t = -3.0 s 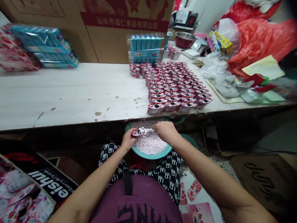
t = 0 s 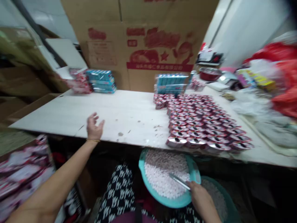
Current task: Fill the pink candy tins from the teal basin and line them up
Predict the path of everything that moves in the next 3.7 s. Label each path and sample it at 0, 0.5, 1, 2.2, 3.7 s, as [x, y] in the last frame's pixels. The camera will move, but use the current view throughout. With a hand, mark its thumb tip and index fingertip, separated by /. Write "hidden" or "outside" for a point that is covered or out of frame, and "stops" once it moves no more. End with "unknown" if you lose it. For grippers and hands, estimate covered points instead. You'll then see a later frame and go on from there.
pink candy tin: hidden [51, 218] [46, 204] [158, 167] [155, 166]
narrow metal scoop: [180, 181] [167, 181] [163, 171] [168, 170] hidden
left hand: [105, 121]/[97, 114] [52, 219]/[53, 207] [48, 209]/[47, 197] [156, 166]/[158, 162] [152, 165]/[153, 162]
right hand: [198, 192]/[187, 186] [166, 181]/[164, 182] [170, 181]/[167, 180] [177, 174]/[176, 172] unknown

